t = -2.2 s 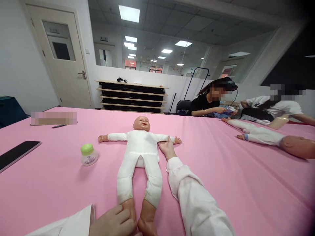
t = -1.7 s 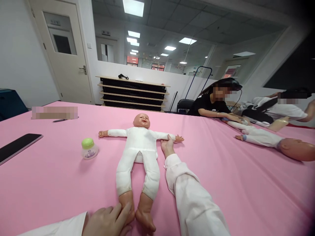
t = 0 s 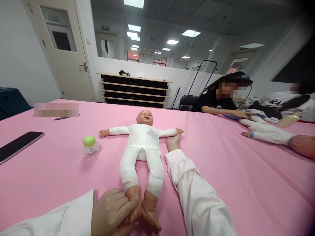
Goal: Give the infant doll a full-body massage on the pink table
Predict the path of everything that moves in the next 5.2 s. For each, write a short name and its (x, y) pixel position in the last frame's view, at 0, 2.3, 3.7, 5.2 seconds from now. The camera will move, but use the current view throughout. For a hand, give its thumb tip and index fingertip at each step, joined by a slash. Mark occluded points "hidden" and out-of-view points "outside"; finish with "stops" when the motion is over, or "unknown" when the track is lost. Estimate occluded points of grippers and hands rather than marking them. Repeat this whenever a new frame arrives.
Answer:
left hand: (135, 215)/(139, 204) (130, 161)/(136, 150) (143, 216)/(149, 201) (143, 218)/(149, 205)
right hand: (178, 132)/(176, 127) (153, 126)/(151, 117) (182, 129)/(180, 126) (176, 129)/(181, 127)

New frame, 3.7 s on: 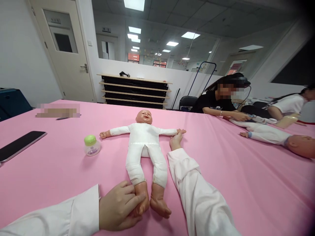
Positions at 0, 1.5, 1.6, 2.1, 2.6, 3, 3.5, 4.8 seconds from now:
right hand: (180, 129)/(179, 126) (174, 129)/(179, 127) (175, 129)/(179, 127) (175, 130)/(180, 127) (177, 131)/(181, 128) (176, 131)/(181, 129) (176, 130)/(180, 128) (173, 129)/(180, 128)

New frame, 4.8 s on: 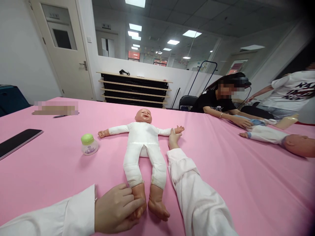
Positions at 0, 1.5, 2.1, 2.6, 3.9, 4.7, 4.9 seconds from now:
left hand: (138, 214)/(145, 203) (137, 214)/(145, 204) (138, 214)/(145, 203) (137, 209)/(145, 197) (131, 192)/(141, 183) (134, 197)/(143, 186) (130, 169)/(139, 163)
right hand: (173, 129)/(180, 128) (179, 128)/(175, 126) (170, 129)/(176, 127) (179, 124)/(178, 123) (180, 129)/(178, 127) (172, 125)/(175, 124) (158, 125)/(160, 119)

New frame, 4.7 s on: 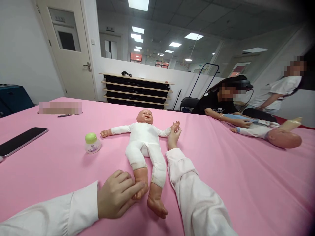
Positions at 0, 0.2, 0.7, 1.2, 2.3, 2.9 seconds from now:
left hand: (135, 194)/(144, 183) (132, 168)/(141, 162) (132, 161)/(143, 156) (139, 183)/(146, 175) (151, 206)/(151, 199) (134, 153)/(139, 145)
right hand: (173, 126)/(176, 125) (159, 126)/(161, 120) (152, 129)/(151, 124) unknown

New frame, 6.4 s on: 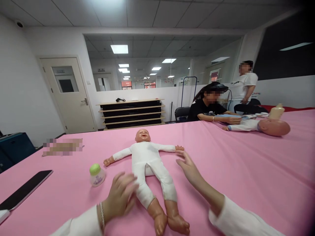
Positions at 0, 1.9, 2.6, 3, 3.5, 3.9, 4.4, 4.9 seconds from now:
left hand: (135, 187)/(138, 178) (132, 169)/(134, 167) (133, 167)/(136, 163) (133, 171)/(136, 166) (133, 174)/(136, 168) stops
right hand: (177, 159)/(176, 152) (167, 155)/(163, 154) (167, 153)/(160, 154) (167, 157)/(161, 157) (165, 159)/(162, 159) (165, 162)/(163, 159) (166, 160)/(164, 158) (162, 147)/(159, 145)

